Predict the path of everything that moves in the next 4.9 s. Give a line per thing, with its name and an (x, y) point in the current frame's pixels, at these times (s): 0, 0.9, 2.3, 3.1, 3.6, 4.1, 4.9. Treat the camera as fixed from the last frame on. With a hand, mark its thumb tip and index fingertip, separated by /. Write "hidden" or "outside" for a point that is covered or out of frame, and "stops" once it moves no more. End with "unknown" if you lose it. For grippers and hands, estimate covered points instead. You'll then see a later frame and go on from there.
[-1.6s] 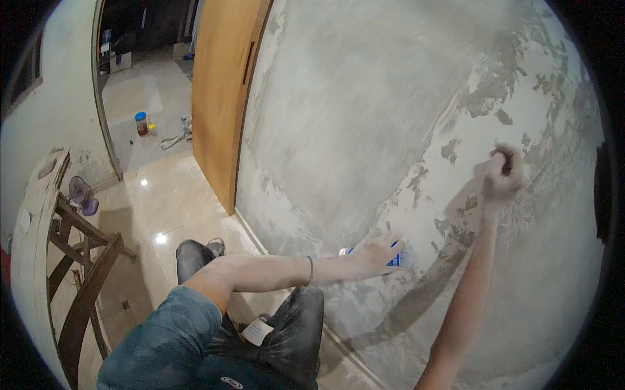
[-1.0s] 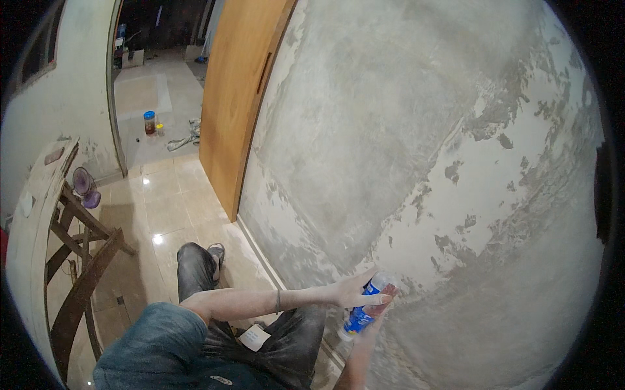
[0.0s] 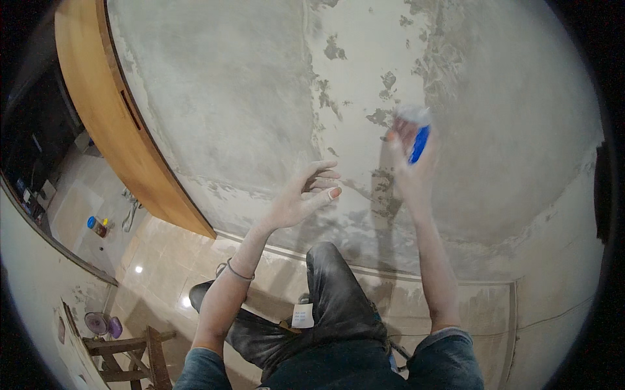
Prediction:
blue-labelled plastic bottle wrapped with sandpaper: (412, 141) (431, 105) (410, 120) (423, 110) (418, 101) (410, 129) (431, 113)
left hand: (334, 194)/(333, 164) (284, 180)/(285, 168) (358, 53)/(351, 16) (355, 54)/(350, 19) (355, 53)/(349, 19) stops
right hand: (394, 137)/(421, 117) (413, 107)/(437, 86) (398, 123)/(415, 97) (406, 118)/(428, 90) (400, 107)/(419, 77) (398, 134)/(418, 106) (410, 118)/(439, 96)

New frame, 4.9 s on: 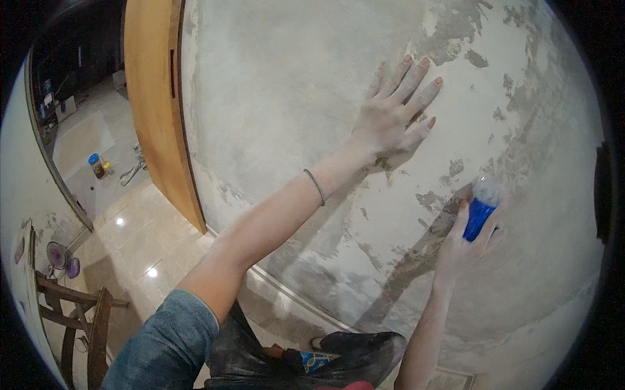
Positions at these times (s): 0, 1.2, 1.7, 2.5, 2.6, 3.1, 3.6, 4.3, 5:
blue-labelled plastic bottle wrapped with sandpaper: (479, 213) (370, 259) (395, 275) (380, 286) (368, 246) (377, 75) (383, 73) (382, 96) (386, 111)
left hand: (431, 120)/(441, 81) (423, 108)/(434, 72) (388, 199)/(389, 160) (381, 269)/(391, 249) (364, 207)/(363, 202) (423, 89)/(388, 53) (410, 92)/(375, 62) (399, 110)/(377, 81) (407, 133)/(377, 106)
right hand: (457, 209)/(494, 198) (368, 265)/(382, 246) (400, 275)/(410, 248) (387, 280)/(362, 278) (398, 262)/(370, 268) (487, 118)/(485, 123) (469, 109)/(470, 120) (466, 110)/(468, 118) (467, 116)/(469, 126)

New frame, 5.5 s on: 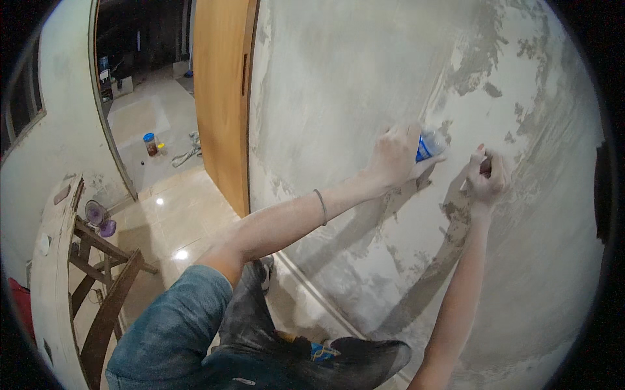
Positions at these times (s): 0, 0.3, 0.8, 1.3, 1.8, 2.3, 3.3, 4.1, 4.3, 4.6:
blue-labelled plastic bottle wrapped with sandpaper: (420, 149) (413, 174) (428, 170) (426, 141) (420, 140) (416, 139) (420, 163) (409, 210) (442, 125) (418, 197)
left hand: (440, 164)/(418, 140) (431, 183)/(414, 159) (442, 181)/(424, 157) (445, 147)/(418, 127) (439, 153)/(414, 135) (437, 149)/(407, 129) (436, 179)/(416, 153) (437, 212)/(424, 190) (460, 152)/(439, 126) (438, 204)/(424, 179)
right hand: (482, 147)/(482, 155) (471, 157)/(471, 165) (457, 174)/(456, 178) (449, 191)/(444, 189) (485, 183)/(485, 184) (509, 164)/(506, 174) (510, 167)/(507, 176) (516, 171)/(511, 176) (515, 169)/(510, 175) (497, 163)/(492, 167)

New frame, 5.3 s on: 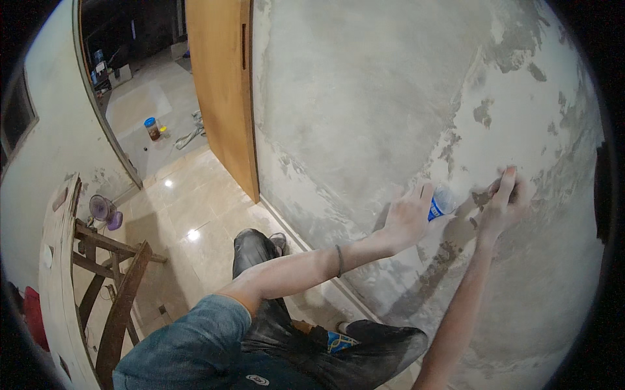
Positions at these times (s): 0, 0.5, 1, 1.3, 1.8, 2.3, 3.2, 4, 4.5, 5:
blue-labelled plastic bottle wrapped with sandpaper: (433, 207) (361, 293) (350, 313) (347, 312) (372, 298) (470, 169) (459, 196) (479, 184) (498, 165) (475, 152)
left hand: (447, 215)/(429, 187) (374, 276)/(370, 267) (356, 300)/(358, 288) (358, 292)/(354, 276) (370, 281)/(370, 267) (387, 209)/(377, 187) (364, 185)/(345, 160) (363, 185)/(352, 162) (364, 186)/(355, 163) (359, 190)/(350, 166)
right hand: (510, 170)/(497, 174) (382, 285)/(361, 281) (370, 306)/(343, 297) (359, 303)/(354, 291) (365, 293)/(376, 280) (462, 179)/(470, 145) (442, 204)/(471, 189) (456, 172)/(506, 165) (471, 153)/(515, 151) (438, 157)/(487, 138)

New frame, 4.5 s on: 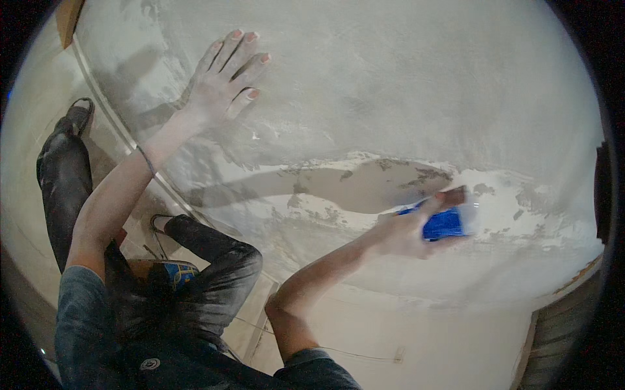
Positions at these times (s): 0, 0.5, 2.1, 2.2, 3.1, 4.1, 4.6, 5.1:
blue-labelled plastic bottle wrapped with sandpaper: (439, 218) (446, 213) (328, 173) (311, 173) (357, 132) (250, 76) (220, 119) (231, 83)
left hand: (256, 90)/(267, 54) (241, 86)/(251, 49) (227, 97)/(241, 56) (228, 96)/(243, 57) (225, 97)/(220, 55) (178, 94)/(164, 52) (181, 94)/(166, 72) (259, 57)/(229, 50)
right hand: (431, 192)/(453, 215) (416, 181)/(455, 203) (309, 165)/(361, 175) (293, 167)/(343, 173) (318, 105)/(392, 118) (249, 73)/(242, 24) (214, 117)/(214, 77) (218, 135)/(256, 81)

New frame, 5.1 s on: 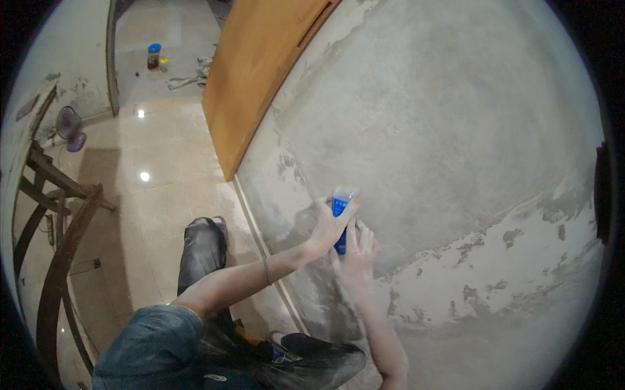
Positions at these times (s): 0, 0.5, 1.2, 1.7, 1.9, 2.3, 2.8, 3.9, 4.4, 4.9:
blue-labelled plastic bottle wrapped with sandpaper: (342, 219) (373, 159) (365, 151) (362, 152) (348, 174) (336, 165) (335, 209) (335, 164) (350, 168) (349, 171)
left hand: (355, 203)/(340, 202) (387, 156)/(367, 137) (379, 157)/(364, 131) (382, 154)/(360, 136) (367, 168)/(343, 152) (351, 148)/(327, 142) (346, 190)/(322, 186) (352, 145)/(325, 137) (365, 159)/(342, 141) (360, 169)/(340, 149)
right hand: (335, 249)/(354, 216) (405, 181)/(402, 165) (407, 176)/(404, 168) (405, 175)/(405, 170) (405, 174)/(408, 170) (402, 170)/(403, 170) (401, 173)/(402, 173) (395, 172)/(395, 170) stops

